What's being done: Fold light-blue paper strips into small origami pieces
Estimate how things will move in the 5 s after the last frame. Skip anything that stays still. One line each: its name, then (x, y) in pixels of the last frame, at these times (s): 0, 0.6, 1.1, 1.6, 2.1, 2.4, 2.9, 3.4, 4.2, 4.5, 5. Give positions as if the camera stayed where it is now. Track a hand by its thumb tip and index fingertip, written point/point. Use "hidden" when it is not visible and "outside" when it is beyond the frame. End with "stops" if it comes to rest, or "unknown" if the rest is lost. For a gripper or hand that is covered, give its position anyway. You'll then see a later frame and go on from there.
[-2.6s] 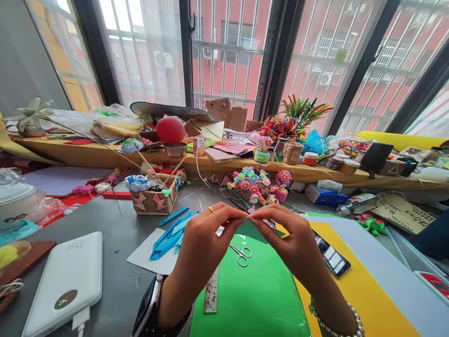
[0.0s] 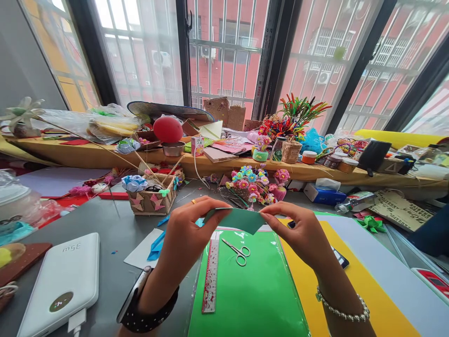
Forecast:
light-blue paper sheet: (242, 220) (241, 219) (243, 222) (258, 212) (245, 219) (246, 219) (247, 217) (247, 218) (248, 227) (247, 229) (247, 218)
left hand: (225, 210)/(231, 212) (228, 212)/(232, 214) (236, 223)/(241, 223) (211, 211)/(215, 207) (231, 220)/(234, 220) (224, 215)/(229, 214) (218, 207)/(222, 205) (228, 211)/(231, 208) (234, 219)/(235, 224) (240, 223)/(245, 223) (229, 215)/(234, 217)
right hand: (266, 214)/(261, 218) (263, 213)/(257, 214) (249, 222)/(244, 224) (271, 213)/(265, 214) (258, 219)/(253, 222) (261, 217)/(255, 219) (262, 216)/(256, 220) (264, 216)/(259, 220) (258, 220)/(253, 222) (253, 225)/(247, 228) (266, 212)/(262, 216)

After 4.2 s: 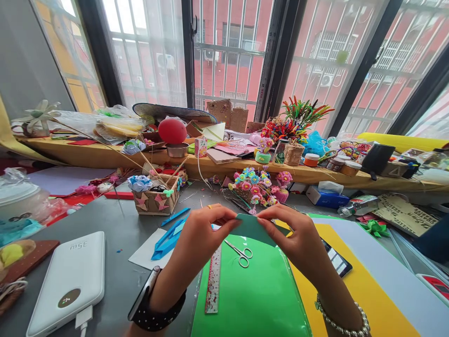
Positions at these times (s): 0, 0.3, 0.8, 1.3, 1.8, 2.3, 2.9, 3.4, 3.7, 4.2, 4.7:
light-blue paper sheet: (253, 228) (251, 230) (251, 219) (249, 223) (250, 221) (253, 226) (247, 219) (251, 219) (251, 220) (243, 238) (255, 223)
left hand: (238, 220)/(239, 225) (245, 224)/(249, 225) (234, 216)/(239, 218) (239, 219)/(243, 219) (236, 220)/(242, 219) (245, 224)/(251, 219) (231, 215)/(237, 217) (230, 210)/(232, 212) (230, 210)/(230, 208) (243, 220)/(244, 226) (228, 211)/(227, 218)
right hand: (263, 221)/(257, 224) (258, 227)/(251, 229) (270, 214)/(266, 218) (258, 221)/(254, 219) (263, 218)/(259, 220) (262, 223)/(256, 226) (277, 213)/(271, 214) (280, 206)/(278, 209) (274, 210)/(276, 216) (259, 220)/(261, 226) (275, 211)/(278, 216)

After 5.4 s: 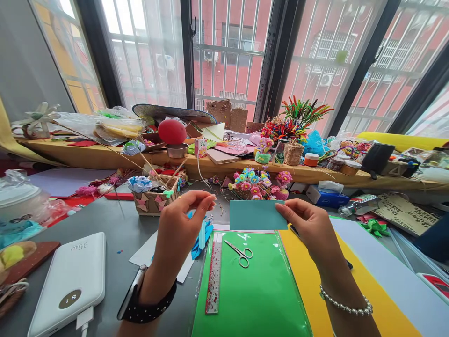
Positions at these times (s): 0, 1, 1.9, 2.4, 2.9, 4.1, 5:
light-blue paper sheet: (258, 215) (252, 220) (255, 226) (250, 229) (257, 233) (262, 236) (263, 237)
left hand: (218, 199)/(216, 202) (260, 235)/(253, 198) (247, 217)/(249, 195) (244, 214)/(246, 205) (246, 220)/(249, 219) (253, 227)/(254, 223) (254, 228)/(255, 224)
right hand: (275, 208)/(278, 214) (271, 207)/(266, 223) (273, 212)/(269, 220) (261, 222)/(254, 218) (264, 220)/(257, 214) (262, 222)/(253, 216) (261, 220)/(251, 218)

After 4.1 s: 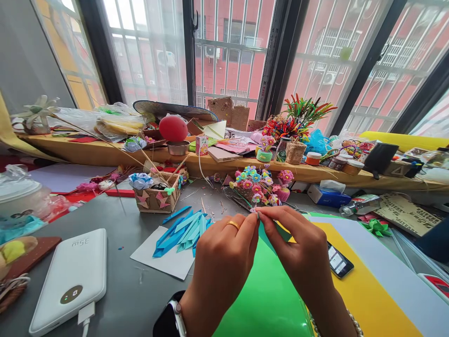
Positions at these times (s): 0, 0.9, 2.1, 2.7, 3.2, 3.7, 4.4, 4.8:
light-blue paper sheet: (265, 234) (266, 235) (265, 236) (264, 236) (265, 237) (261, 235) (264, 265) (260, 258)
left hand: (256, 225)/(257, 221) (257, 226)/(258, 222) (255, 227)/(257, 223) (255, 227)/(258, 222) (255, 227)/(257, 221) (251, 224)/(255, 224) (257, 222)/(257, 223) (256, 215)/(246, 198)
right hand: (265, 220)/(256, 214) (265, 219)/(254, 216) (265, 219)/(254, 215) (263, 219)/(254, 216) (263, 219)/(253, 214) (263, 220)/(258, 218) (269, 222)/(269, 231) (269, 216)/(266, 226)

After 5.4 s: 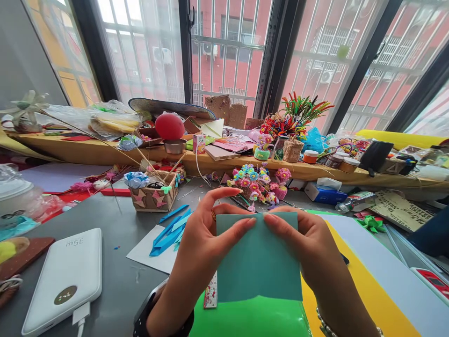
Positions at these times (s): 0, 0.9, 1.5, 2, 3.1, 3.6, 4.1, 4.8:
light-blue paper sheet: (258, 256) (255, 251) (255, 248) (256, 245) (257, 243) (256, 251) (255, 238) (255, 244)
left hand: (255, 216)/(239, 193) (254, 215)/(230, 189) (252, 212)/(227, 194) (254, 215)/(228, 195) (254, 217)/(232, 198) (255, 215)/(229, 207) stops

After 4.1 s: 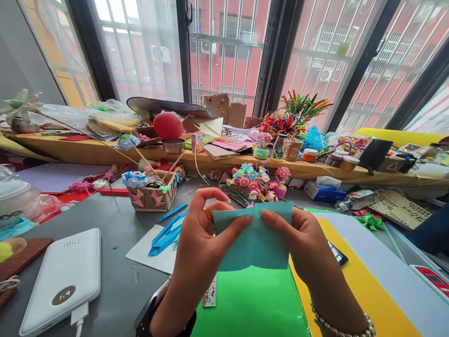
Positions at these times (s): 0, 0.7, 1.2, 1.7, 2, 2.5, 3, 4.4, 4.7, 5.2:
light-blue paper sheet: (253, 237) (253, 243) (252, 237) (254, 246) (253, 250) (254, 236) (253, 241) (254, 240) (253, 235) (252, 229)
left hand: (251, 213)/(226, 203) (249, 213)/(224, 204) (252, 217)/(230, 201) (251, 215)/(223, 206) (252, 214)/(219, 212) (253, 215)/(229, 197) (251, 214)/(221, 202) stops

